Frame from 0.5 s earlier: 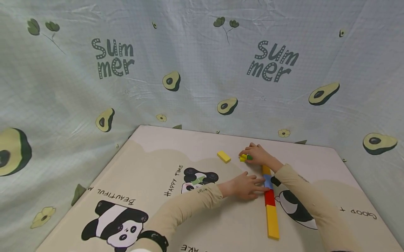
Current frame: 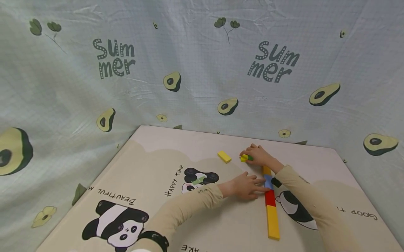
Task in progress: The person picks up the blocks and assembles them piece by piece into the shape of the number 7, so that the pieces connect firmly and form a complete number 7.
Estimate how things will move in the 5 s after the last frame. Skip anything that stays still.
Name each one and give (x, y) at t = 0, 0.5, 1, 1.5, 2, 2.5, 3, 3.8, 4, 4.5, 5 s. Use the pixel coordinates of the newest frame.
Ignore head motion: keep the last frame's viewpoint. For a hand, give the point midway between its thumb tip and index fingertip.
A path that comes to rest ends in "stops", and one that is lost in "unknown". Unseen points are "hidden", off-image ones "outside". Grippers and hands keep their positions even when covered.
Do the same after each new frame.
left hand: (260, 194) (261, 194) (261, 194) (261, 194) (261, 194) (262, 193) (257, 182) (230, 168) (226, 163) (221, 159) (223, 159)
right hand: (240, 159) (244, 159) (261, 162) (266, 170) stops

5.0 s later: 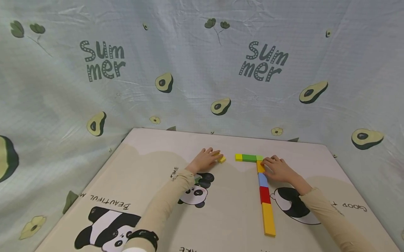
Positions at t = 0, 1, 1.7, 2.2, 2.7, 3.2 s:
yellow rectangular block: (220, 157) (220, 159) (221, 158) (225, 158) (229, 157) hidden
left hand: (217, 159) (216, 157) (217, 157) (222, 156) (224, 155) unknown

